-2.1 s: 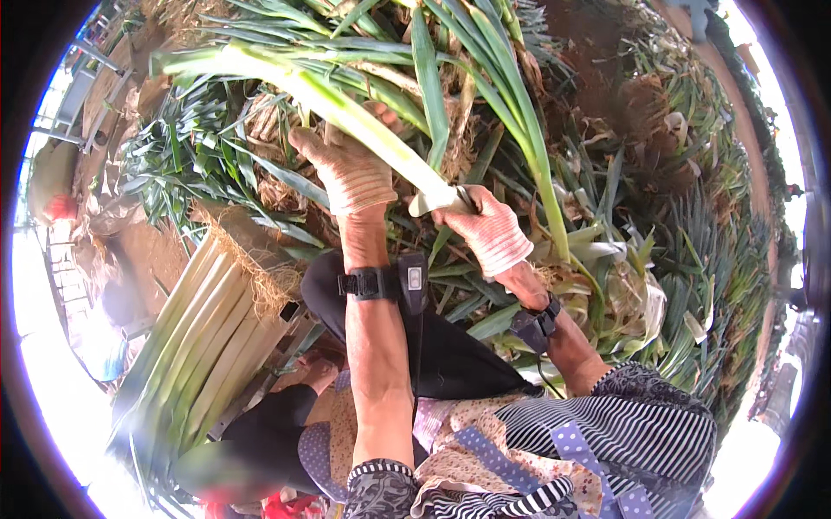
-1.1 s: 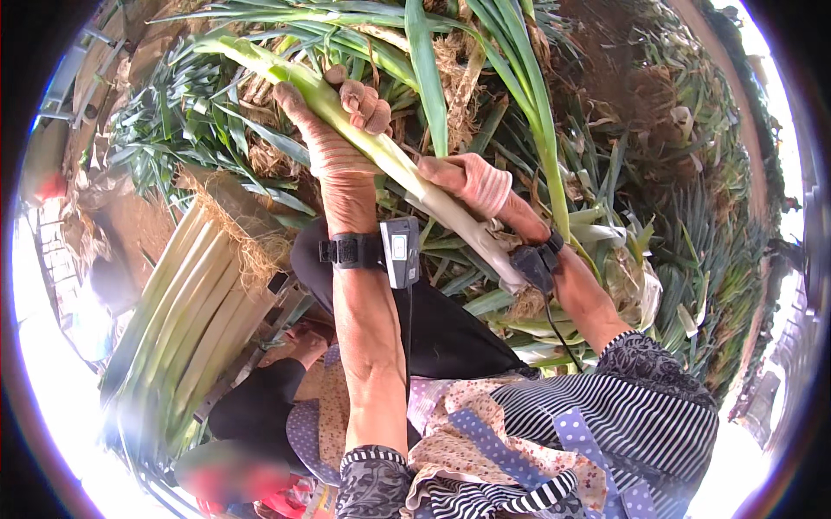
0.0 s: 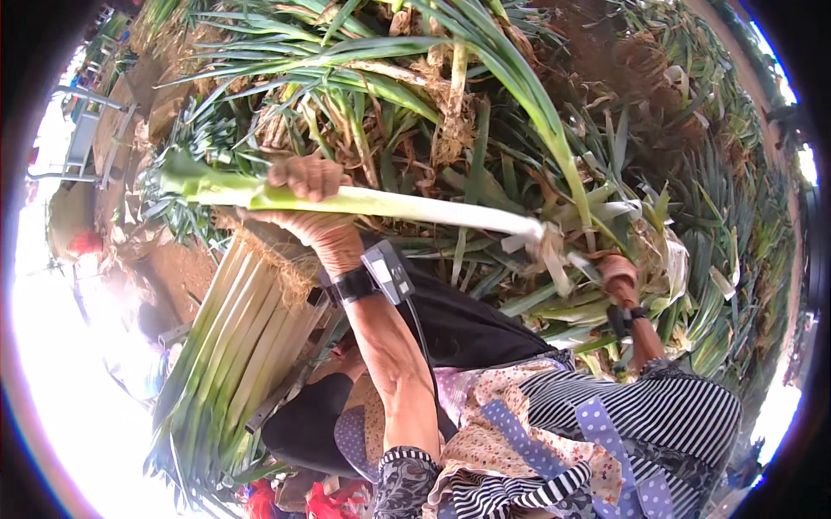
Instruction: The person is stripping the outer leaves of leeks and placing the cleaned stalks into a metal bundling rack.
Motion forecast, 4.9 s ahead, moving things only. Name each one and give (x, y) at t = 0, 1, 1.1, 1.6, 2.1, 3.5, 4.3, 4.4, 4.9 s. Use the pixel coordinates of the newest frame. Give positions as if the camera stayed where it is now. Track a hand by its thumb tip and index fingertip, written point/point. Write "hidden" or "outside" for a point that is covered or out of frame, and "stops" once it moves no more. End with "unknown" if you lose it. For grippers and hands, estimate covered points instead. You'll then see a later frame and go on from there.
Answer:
thick leek with trimmed top: (361, 201) (378, 392) (371, 358) (341, 356) (385, 430) (374, 413) (391, 277) (401, 256) (400, 226)
left hand: (239, 217)/(280, 184) (277, 454)/(353, 380) (285, 468)/(369, 394) (244, 484)/(266, 436) (283, 489)/(298, 465) (247, 462)/(281, 472) (226, 318)/(257, 281) (226, 287)/(266, 241) (325, 170)/(347, 177)
right hand: (596, 269)/(596, 263) (470, 290)/(458, 249) (469, 306)/(459, 275) (599, 228)/(603, 222) (562, 248)/(582, 206) (530, 238)/(531, 228) (557, 230)/(542, 204) (536, 269)/(519, 250) (521, 294)/(519, 284)

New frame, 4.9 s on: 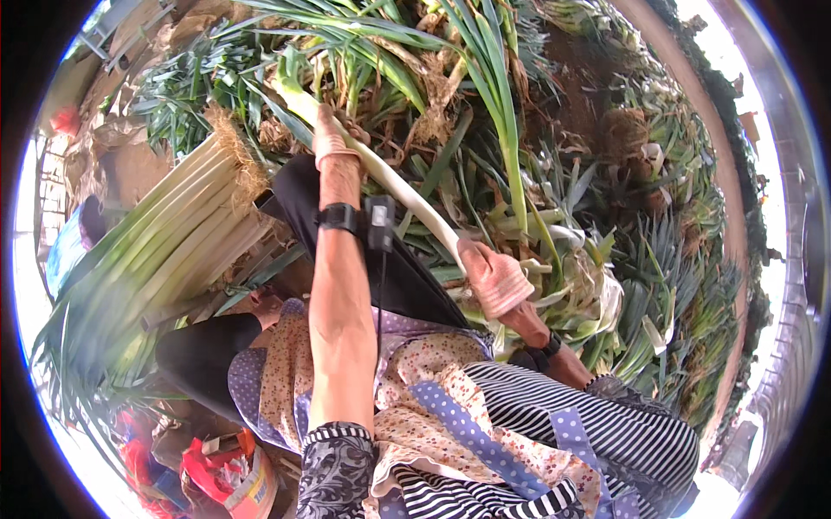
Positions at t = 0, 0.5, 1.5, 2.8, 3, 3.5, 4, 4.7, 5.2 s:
thick leek with trimmed top: (370, 162) (368, 149) (237, 93) (97, 204) (104, 208) (161, 232) (153, 215) (126, 212) (155, 247)
left hand: (324, 100)/(339, 114) (293, 93)/(320, 97) (194, 94)/(228, 80) (145, 252)/(127, 260) (140, 254)/(120, 262) (140, 261)/(116, 260) (142, 253)/(124, 259) (144, 255)/(123, 254) (151, 254)/(127, 253)
right hand: (463, 253)/(462, 251) (520, 244)/(544, 215) (392, 156)/(399, 126) (174, 163)/(173, 151) (170, 166)/(167, 160) (217, 177)/(209, 169) (195, 185)/(191, 176) (128, 218)/(122, 206) (155, 239)/(158, 239)

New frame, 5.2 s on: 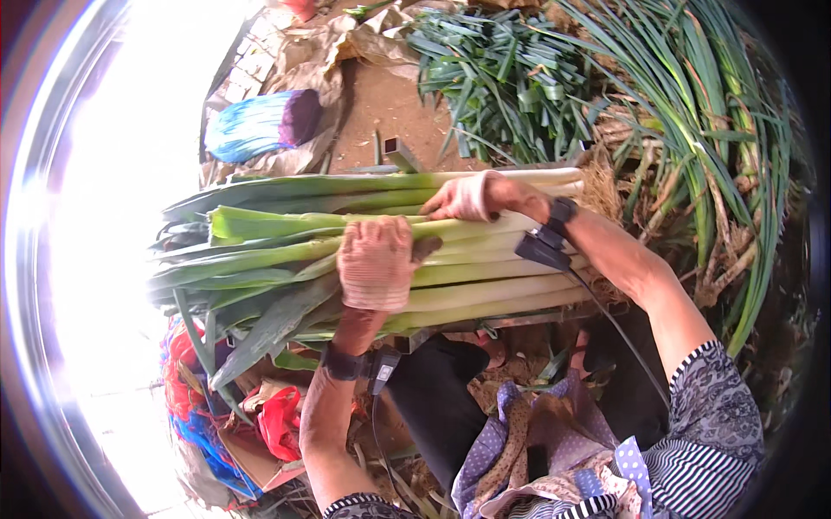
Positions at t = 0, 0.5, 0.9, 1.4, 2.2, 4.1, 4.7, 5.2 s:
thick leek with trimmed top: (409, 218) (433, 210) (433, 210) (433, 210) hidden hidden hidden hidden
slender leek with long green leaves: (753, 298) (753, 298) (753, 298) (753, 298) (723, 327) (688, 278) (694, 324) (678, 296)
left hand: (435, 249)/(396, 222) (423, 215)/(387, 208) (427, 213)/(387, 207) (413, 207)/(380, 199) (521, 148)/(514, 136) (691, 207)/(691, 219) (711, 232)/(712, 254) (681, 198)/(684, 221)
right hand: (429, 221)/(425, 217) (559, 167)/(557, 157) (555, 229)/(559, 196) (634, 234)/(643, 202) (704, 384)/(707, 380) (736, 351)/(729, 346) (672, 443)/(679, 438) (669, 405)/(686, 389)

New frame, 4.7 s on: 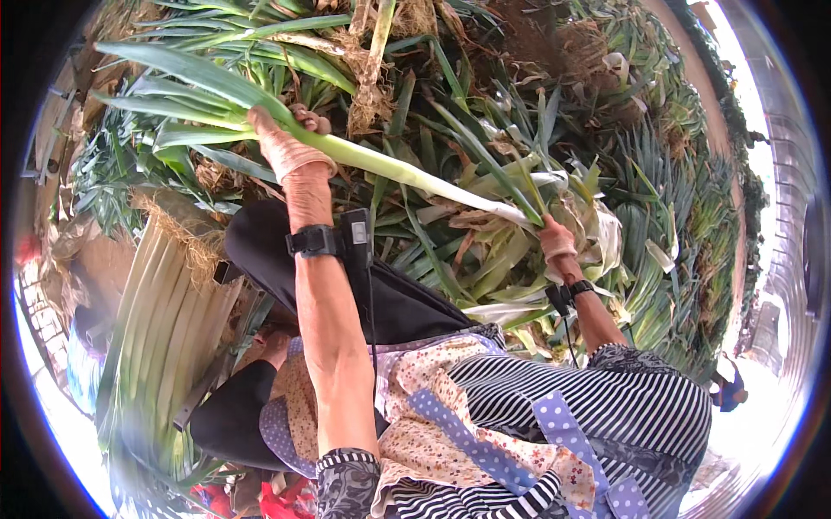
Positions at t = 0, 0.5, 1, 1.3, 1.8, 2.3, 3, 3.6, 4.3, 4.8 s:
slender leek with long green leaves: (364, 158) (333, 155) (322, 141) (310, 158) (323, 173) (315, 155) (339, 152) (264, 166) (191, 497) outside
left hand: (243, 107)/(281, 108) (207, 124)/(239, 124) (216, 122)/(245, 122) (243, 109)/(261, 117) (251, 127)/(260, 137) (229, 124)/(241, 132) (266, 103)/(297, 103) (154, 156)/(190, 123) unknown
right hand: (536, 227)/(539, 217) (465, 220)/(468, 191) (447, 223)/(456, 195) (411, 231)/(414, 229) (470, 259)/(443, 250) (553, 209)/(576, 177) (502, 228)/(504, 223) (522, 198)/(539, 175) (463, 156)/(467, 145) (421, 160)/(421, 149)

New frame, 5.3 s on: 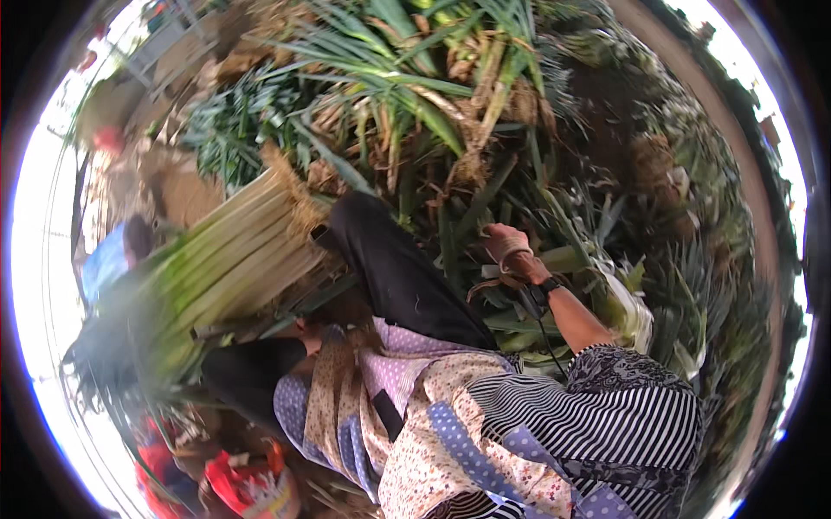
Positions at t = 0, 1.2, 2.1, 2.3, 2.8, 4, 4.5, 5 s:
large leafy leek: (510, 75) (525, 66) (578, 134) (560, 110) (441, 112) (463, 107) (436, 112) (435, 102)
left hand: outside (422, 154)/(425, 163) (588, 208)/(589, 186) (537, 125)/(531, 110) (434, 136)/(439, 144) (478, 176)/(479, 195) (379, 112)/(408, 114) (365, 107)/(399, 112)
right hand: (485, 240)/(486, 233) (498, 132)/(493, 147) (559, 327)/(564, 320) (541, 257)/(537, 258) (472, 224)/(476, 230) (513, 227)/(509, 237) (511, 270)/(512, 265) (447, 160)/(449, 158)

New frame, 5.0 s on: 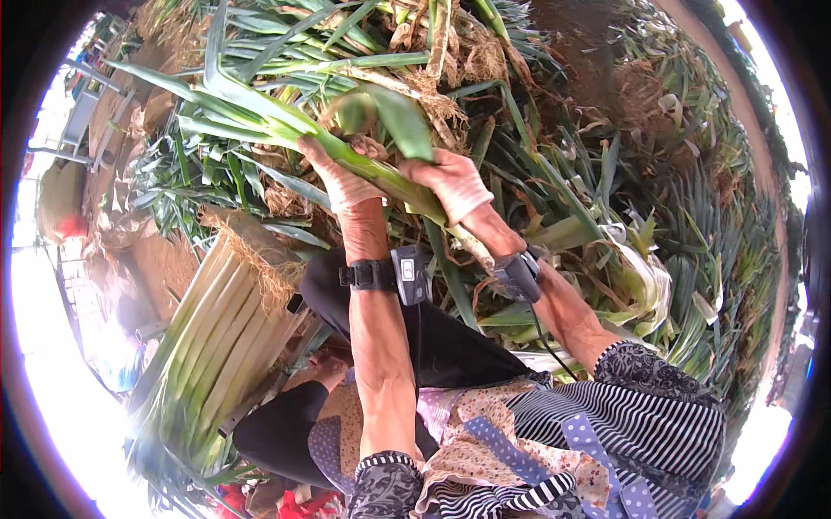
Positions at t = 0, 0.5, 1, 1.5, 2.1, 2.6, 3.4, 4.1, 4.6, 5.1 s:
large leafy leek: (370, 170) (381, 186) (375, 166) (399, 132) (383, 163) (398, 159) (407, 198) (346, 201) (392, 202) (385, 212)
left hand: (290, 147)/(334, 131) (273, 155)/(319, 144) (279, 159)/(333, 129) (405, 139)/(413, 144) (303, 124)/(347, 108) (358, 117)/(362, 116) (325, 121)/(330, 136) (196, 158)/(215, 161) (274, 147)/(283, 165) (284, 133)/(295, 144)
right hand: (411, 174)/(412, 167) (564, 307)/(574, 306) (482, 224)/(484, 187) (444, 190)/(446, 186) (487, 216)/(471, 241) (424, 194)/(428, 167) (540, 309)/(548, 297) (553, 328)/(560, 315) (559, 247)/(579, 218) (560, 331)/(553, 329)

